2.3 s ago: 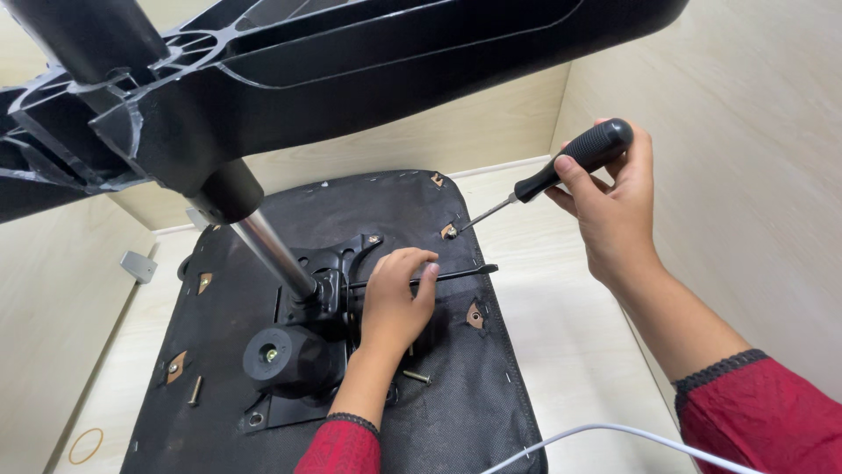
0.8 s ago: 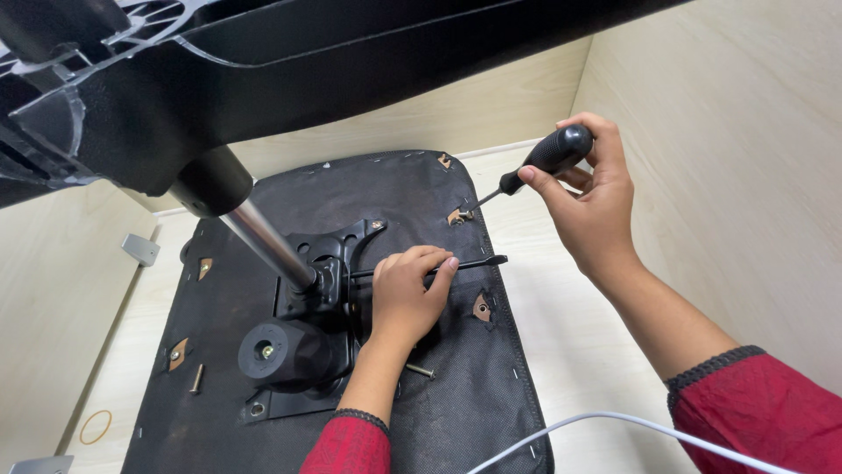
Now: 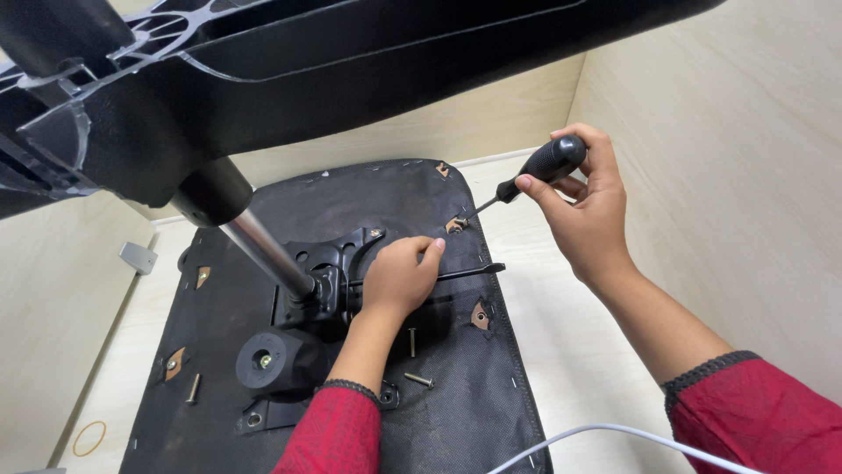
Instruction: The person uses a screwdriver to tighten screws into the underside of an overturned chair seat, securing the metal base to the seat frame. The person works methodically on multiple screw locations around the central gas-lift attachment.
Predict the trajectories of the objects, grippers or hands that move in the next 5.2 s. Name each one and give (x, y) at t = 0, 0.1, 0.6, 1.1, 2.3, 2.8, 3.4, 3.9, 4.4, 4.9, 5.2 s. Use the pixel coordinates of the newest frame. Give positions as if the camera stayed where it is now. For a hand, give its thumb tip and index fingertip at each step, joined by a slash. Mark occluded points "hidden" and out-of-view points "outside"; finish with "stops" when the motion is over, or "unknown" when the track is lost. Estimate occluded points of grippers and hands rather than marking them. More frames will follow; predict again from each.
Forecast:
black-handled screwdriver: (525, 180) (522, 179) (516, 176) (529, 171) (572, 239) (571, 253) (523, 247) (505, 252) (519, 247) (519, 224) (514, 223)
black office chair seat with base: (317, 303) (317, 303) (317, 303) (317, 303) (317, 303) (317, 303) (310, 312) (314, 310) (302, 319) (299, 334) (303, 341)
short metal screw: (462, 221) (459, 221) (456, 224) hidden hidden (422, 427) stops
left hand: (438, 243)/(435, 248) (438, 241)/(437, 236) (453, 244)/(458, 207) (451, 252)/(444, 248) (435, 344)/(434, 321) (379, 356)/(313, 353) (325, 352)/(245, 356) (329, 350)/(256, 341) (310, 359)/(252, 343) (296, 385)/(219, 364) (280, 317)/(181, 302)
right hand: (521, 179)/(551, 140) (520, 177)/(550, 137) (515, 174)/(544, 130) (533, 164)/(565, 118) (603, 214)/(631, 182) (606, 226)/(635, 202) (547, 223)/(575, 198) (528, 226)/(559, 207) (545, 223)/(572, 200) (538, 208)/(565, 176) (530, 205)/(557, 169)

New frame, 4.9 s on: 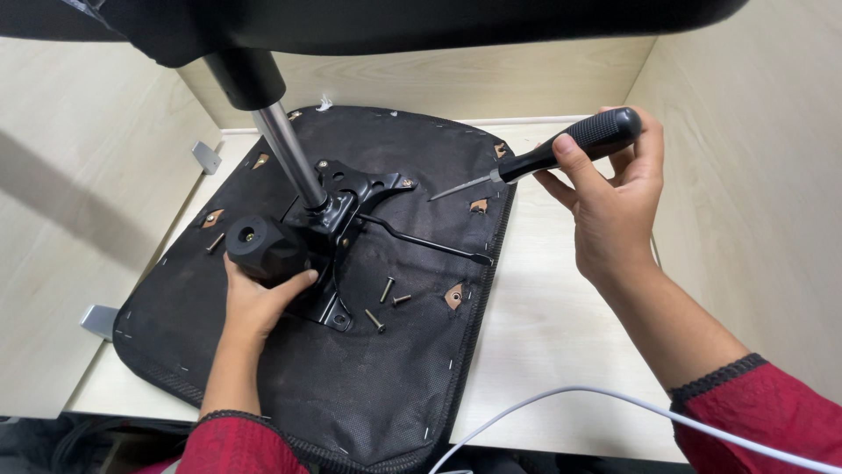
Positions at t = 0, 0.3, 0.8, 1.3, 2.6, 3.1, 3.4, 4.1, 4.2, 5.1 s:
black-handled screwdriver: (539, 158) (535, 157) (526, 148) (473, 144) (462, 138) (455, 139) (456, 139) (447, 126) (441, 123) (422, 104)
left hand: (312, 273)/(254, 239) (309, 208)/(233, 175) (295, 137)/(262, 120) (307, 141)/(273, 121) (345, 185)/(269, 144) (347, 188)/(269, 145) (346, 191)/(268, 147) (396, 185)/(387, 149) (397, 172)/(396, 143) (416, 120)/(418, 96)
right hand: (560, 143)/(598, 118) (554, 140)/(593, 110) (541, 133)/(580, 99) (477, 133)/(513, 88) (464, 136)/(481, 88) (458, 138)/(471, 88) (459, 139)/(468, 92) (440, 121)/(466, 71) (434, 115)/(461, 67) (413, 84)/(426, 38)

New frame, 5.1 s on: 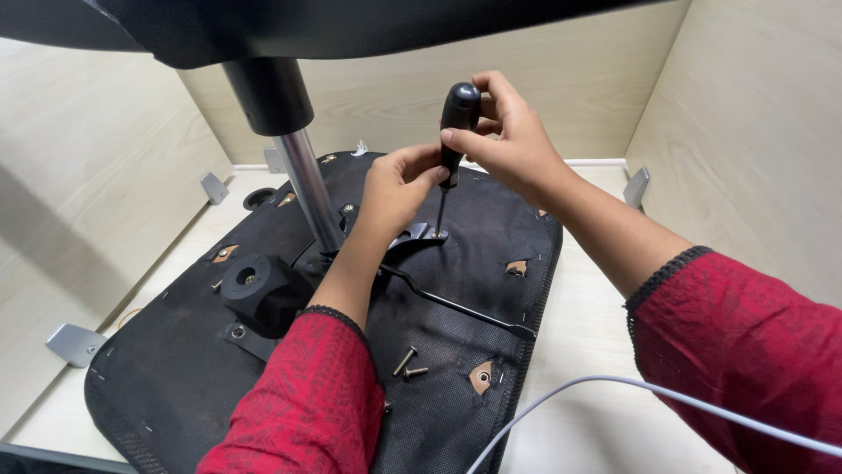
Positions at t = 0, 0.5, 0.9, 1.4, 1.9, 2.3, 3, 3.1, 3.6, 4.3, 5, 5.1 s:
black-handled screwdriver: (451, 155) (447, 152) (449, 153) (442, 153) (440, 155) (444, 157) (438, 155) (438, 156) (436, 171) (430, 167) (433, 180) (429, 177)
left hand: (443, 170)/(446, 147) (442, 166)/(444, 140) (446, 176)/(446, 134) (454, 173)/(449, 145) (448, 177)/(445, 149) (454, 189)/(437, 162) (439, 179)/(436, 143) (439, 177)/(437, 143) (440, 191)/(439, 165) (431, 189)/(426, 163) (425, 193)/(433, 164) (426, 191)/(434, 163)
right hand: (447, 135)/(462, 90) (442, 123)/(458, 87) (446, 117)/(472, 89) (437, 128)/(462, 74) (431, 127)/(459, 84) (427, 137)/(435, 95) (433, 131)/(448, 85) (435, 132)/(445, 88) (434, 160)/(446, 108) (431, 151)/(435, 99) (403, 168)/(413, 129) (404, 160)/(431, 105)

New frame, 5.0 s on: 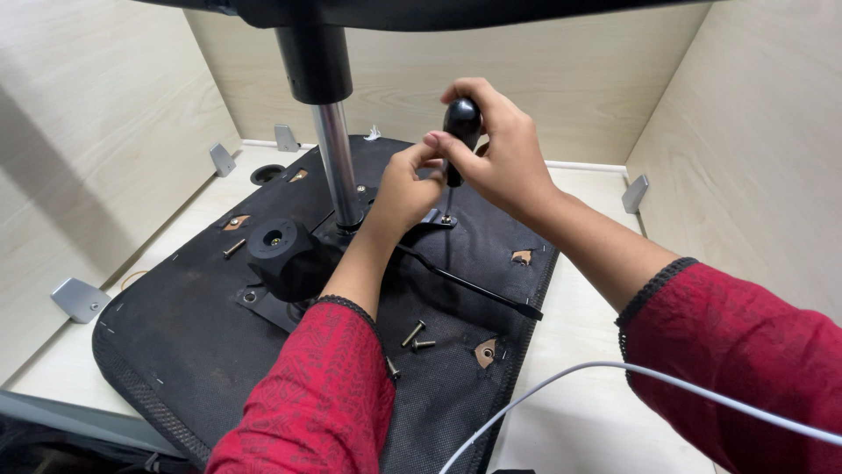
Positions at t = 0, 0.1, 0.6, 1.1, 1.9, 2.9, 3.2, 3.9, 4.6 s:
left hand: (444, 170)/(454, 142) (445, 169)/(456, 142) (464, 174)/(450, 143) (459, 178)/(455, 153) (464, 168)/(458, 136) (456, 169)/(450, 127) (469, 177)/(456, 147) (459, 171)/(458, 142) (462, 167)/(459, 136)
right hand: (432, 137)/(449, 98) (434, 130)/(467, 77) (441, 133)/(449, 89) (443, 138)/(469, 79) (451, 128)/(475, 78) (448, 138)/(467, 87) (444, 151)/(463, 97) (453, 141)/(487, 80) (470, 128)/(482, 92)

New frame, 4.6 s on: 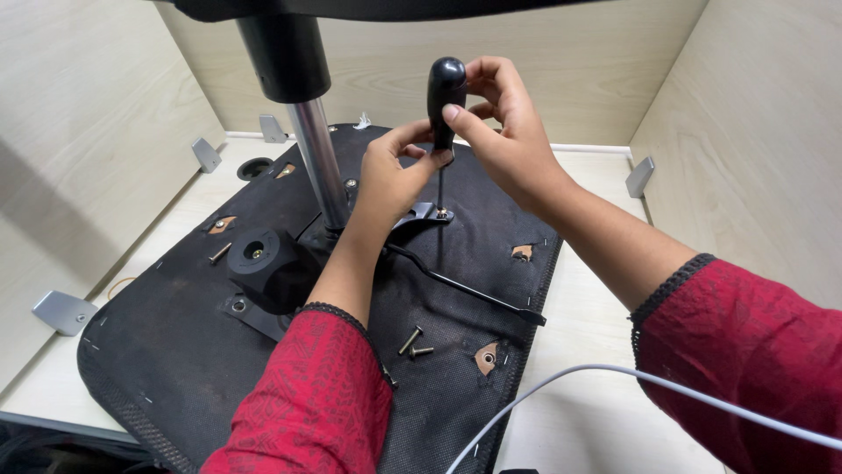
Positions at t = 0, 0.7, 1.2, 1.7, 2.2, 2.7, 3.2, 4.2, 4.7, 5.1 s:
left hand: (448, 158)/(444, 125) (455, 162)/(445, 133) (448, 154)/(439, 123) (447, 153)/(445, 124) (441, 149)/(448, 119) (463, 160)/(451, 131) (454, 148)/(447, 121) (446, 158)/(452, 122) (434, 149)/(444, 124) (450, 151)/(445, 116)
right hand: (453, 118)/(465, 77) (427, 136)/(443, 74) (429, 131)/(447, 74) (447, 114)/(454, 66) (448, 108)/(467, 59) (434, 117)/(446, 66) (435, 125)/(462, 65) (439, 121)/(460, 72) (432, 123)/(443, 73) (443, 110)/(460, 66)

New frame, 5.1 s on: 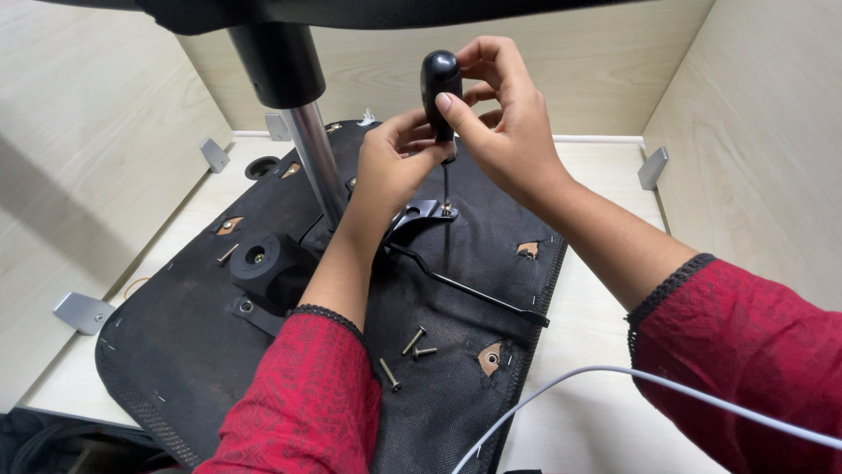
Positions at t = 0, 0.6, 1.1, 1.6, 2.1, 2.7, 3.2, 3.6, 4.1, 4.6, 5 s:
left hand: (451, 144)/(446, 107) (451, 145)/(446, 120) (445, 137)/(446, 110) (461, 147)/(457, 105) (468, 154)/(458, 115) (461, 150)/(455, 115) (458, 138)/(450, 105) (457, 138)/(451, 107) (451, 136)/(445, 108) (457, 147)/(446, 125) (455, 149)/(448, 122)
right hand: (442, 103)/(459, 57) (446, 111)/(456, 59) (462, 103)/(489, 60) (451, 101)/(492, 50) (439, 118)/(471, 53) (441, 117)/(476, 54) (440, 120)/(477, 55) (455, 104)/(486, 51) (446, 101)/(475, 58) (429, 119)/(466, 62) (433, 136)/(460, 97)

